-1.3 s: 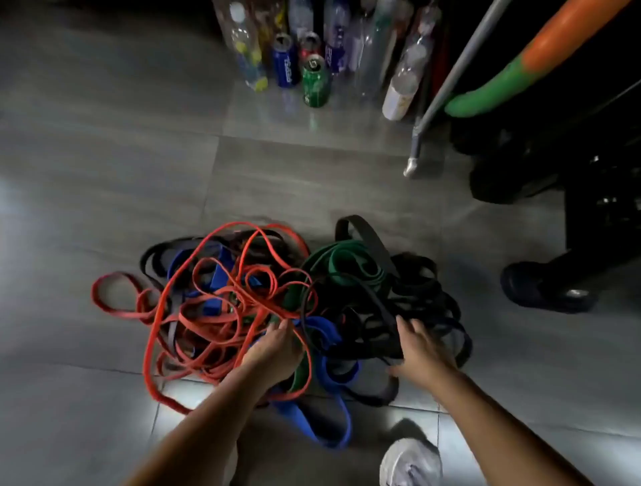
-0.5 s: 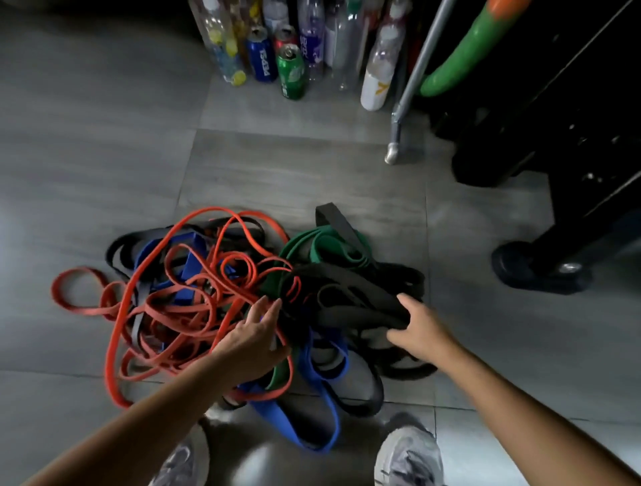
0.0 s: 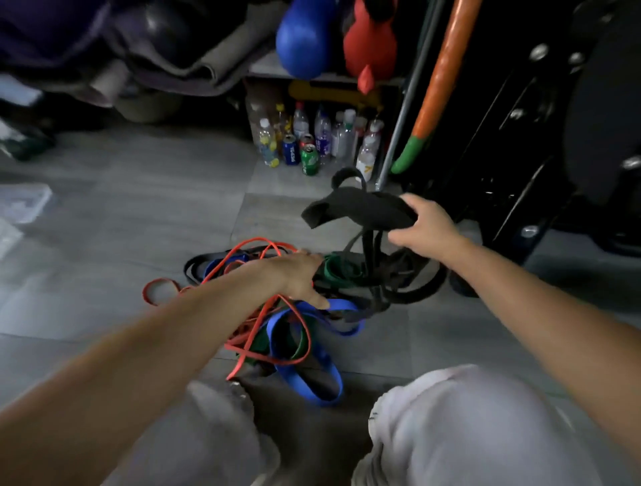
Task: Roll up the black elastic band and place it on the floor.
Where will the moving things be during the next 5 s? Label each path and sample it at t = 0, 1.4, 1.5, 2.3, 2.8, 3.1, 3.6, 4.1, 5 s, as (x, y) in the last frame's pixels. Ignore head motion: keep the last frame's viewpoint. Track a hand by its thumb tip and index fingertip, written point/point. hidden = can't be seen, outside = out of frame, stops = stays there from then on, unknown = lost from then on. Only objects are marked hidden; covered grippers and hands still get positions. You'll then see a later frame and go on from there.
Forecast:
wide black elastic band bunch: (381, 235) (411, 184) (397, 173) (396, 163) (359, 172) (338, 205) (335, 230) stops
left hand: (328, 304)/(320, 256) (317, 115)/(325, 107) (335, 69)/(343, 54) (363, 119)/(372, 107) (291, 198)/(291, 199) (273, 271)/(266, 262) (300, 303)/(300, 282) (280, 343)/(285, 330) (251, 303)/(246, 287)
right hand: (387, 236)/(388, 202) (421, 153)/(457, 135) (392, 132)/(422, 127) (373, 103)/(377, 98) (367, 180)/(370, 148) (348, 213)/(352, 190) (318, 287)/(305, 270) (312, 313)/(327, 317) (309, 291)/(309, 272)

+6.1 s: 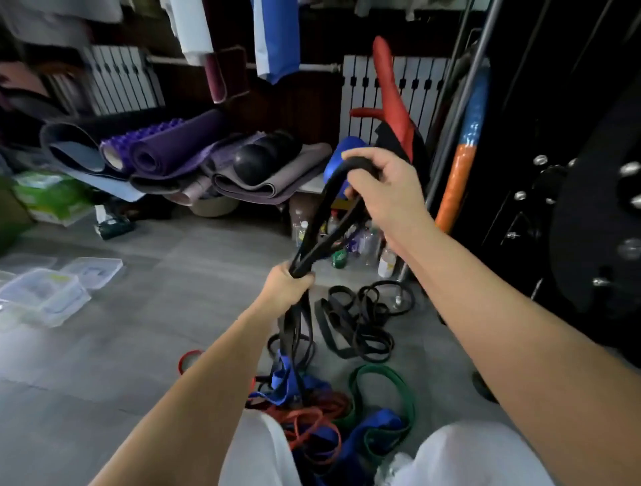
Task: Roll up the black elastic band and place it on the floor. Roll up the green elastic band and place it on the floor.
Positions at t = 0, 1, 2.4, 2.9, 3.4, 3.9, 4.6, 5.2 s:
thin black elastic band bunch: (316, 246) (333, 205) (345, 298) (338, 299) stops
green elastic band: (381, 406) (381, 406) (381, 406) (381, 406) (362, 373) (345, 338) (392, 270) (476, 327)
left hand: (313, 279)/(308, 280) (347, 322)/(321, 275) (330, 282)/(323, 267) (319, 436)/(321, 414) (358, 392)/(341, 361) (344, 338)/(342, 317) (403, 319)/(370, 268) (405, 345)/(388, 327)
right hand: (353, 176)/(343, 157) (320, 150)/(329, 141) (371, 292)/(383, 300) (350, 406)/(369, 395) (343, 390)/(339, 374) (348, 370)/(364, 305) (388, 199)/(394, 203) (465, 279)/(475, 272)

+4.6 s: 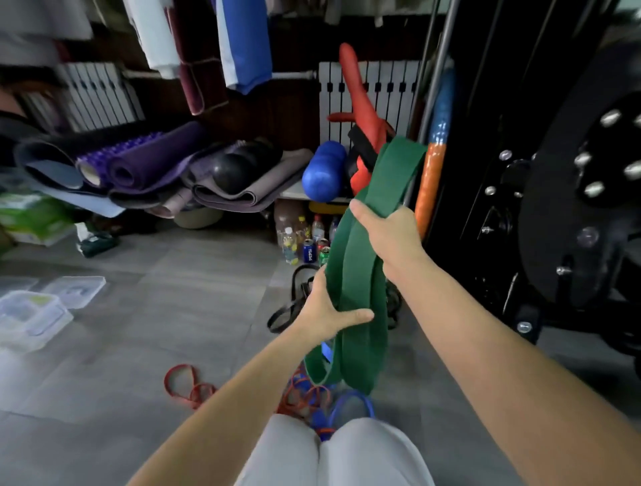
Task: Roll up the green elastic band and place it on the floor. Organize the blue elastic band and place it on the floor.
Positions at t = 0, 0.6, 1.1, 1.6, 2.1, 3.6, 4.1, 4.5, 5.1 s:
green elastic band: (363, 271) (455, 320) (465, 420) (468, 445) stops
blue elastic band: (340, 406) (340, 406) (340, 406) (340, 406) (340, 406) (327, 414) (393, 376) (431, 353) (419, 352)
red elastic band bunch: (295, 399) (295, 399) (295, 399) (295, 399) (295, 399) (244, 409) (283, 392) (252, 365) (231, 344)
left hand: (372, 319)/(341, 270) (384, 344)/(368, 327) (325, 373)/(321, 369) (295, 409)/(290, 394) (311, 444)/(310, 390) (258, 446)/(258, 432) (289, 384)/(282, 376) (263, 337)/(257, 345) (226, 261)/(213, 298)
right hand: (348, 201)/(355, 205) (438, 275)/(448, 267) (474, 418)/(486, 424) (399, 422)/(401, 424) (340, 398)/(324, 378) (355, 442)/(350, 421) (421, 378)/(416, 355) (454, 352)/(448, 329) (445, 354)/(437, 340)

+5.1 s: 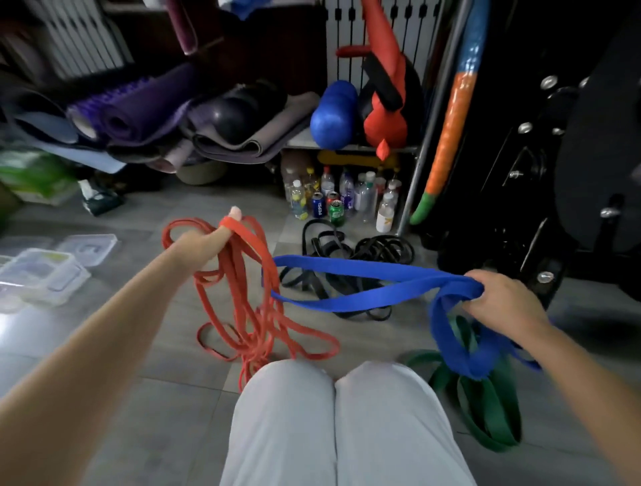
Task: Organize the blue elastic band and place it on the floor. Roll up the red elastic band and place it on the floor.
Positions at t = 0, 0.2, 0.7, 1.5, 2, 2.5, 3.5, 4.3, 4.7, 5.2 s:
blue elastic band: (441, 301) (424, 287) (343, 236) (470, 273) (441, 305) (274, 277) (249, 284) stops
red elastic band bunch: (245, 296) (243, 309) (248, 372) (296, 356) (296, 356) (296, 356) (296, 356) (283, 346) (307, 291) (311, 322)
left hand: (235, 209)/(224, 250) (221, 236)/(210, 263) (273, 316)/(248, 262) (377, 283)/(357, 264) (325, 329)/(320, 327) (281, 285)/(262, 261) (262, 345)/(242, 332) (295, 369)/(294, 367) (314, 311)/(315, 311) (256, 388)/(219, 416)
right hand: (468, 303)/(459, 289) (459, 273)/(451, 255) (366, 195)/(357, 171) (492, 261)/(500, 257) (448, 303)/(449, 289) (273, 273)/(269, 264) (279, 353)/(289, 337) (293, 398)/(301, 379) (336, 321)/(342, 309) (337, 352)/(351, 333)

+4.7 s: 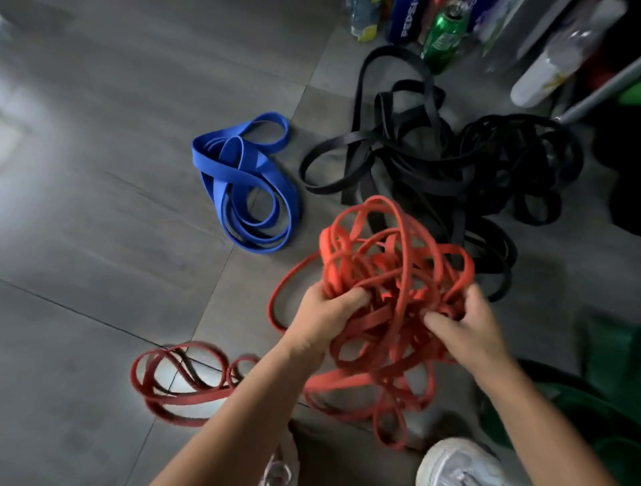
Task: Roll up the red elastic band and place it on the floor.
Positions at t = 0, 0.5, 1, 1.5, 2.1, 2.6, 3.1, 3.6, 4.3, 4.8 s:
red elastic band bunch: (386, 296) (360, 314) (370, 309) (400, 336) hidden hidden hidden hidden hidden hidden
left hand: (372, 296)/(372, 291) (240, 367)/(182, 387) (338, 287)/(331, 285) (331, 338)/(288, 292) unknown
right hand: (410, 313)/(432, 294) (390, 349)/(418, 308) (379, 342)/(395, 329) (416, 339)/(449, 342) unknown

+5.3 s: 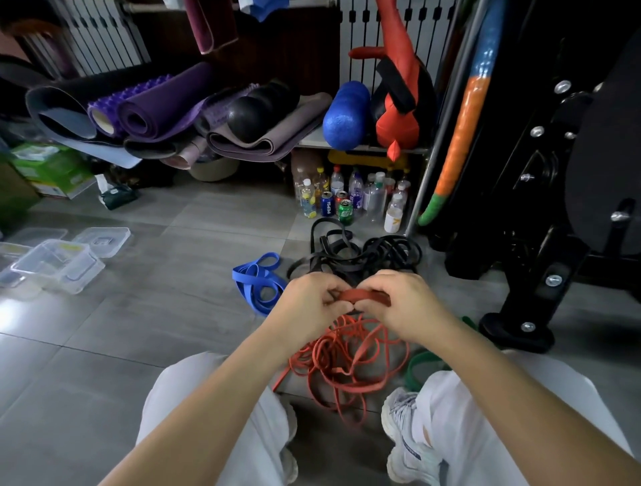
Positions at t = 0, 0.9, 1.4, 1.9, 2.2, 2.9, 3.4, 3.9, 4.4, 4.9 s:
red elastic band bunch: (346, 346) (342, 342) (335, 331) (335, 332) (332, 333) (337, 344) (329, 331) (333, 362) (328, 363) (328, 382)
left hand: (350, 302)/(356, 292) (347, 302)/(356, 293) (323, 274)/(331, 260) (325, 271)/(331, 257) (325, 271)/(332, 257) (336, 296)/(340, 280) (319, 270)/(329, 258) (339, 311)/(345, 304) (322, 312)/(327, 302) (334, 340)/(343, 305)
right hand: (354, 302)/(351, 291) (352, 305)/(348, 296) (340, 281)/(338, 266) (352, 274)/(349, 256) (347, 278)/(346, 260) (344, 304)/(337, 295) (334, 294)/(332, 276) (340, 319)/(337, 315) (347, 332)/(345, 319) (334, 344)/(331, 335)

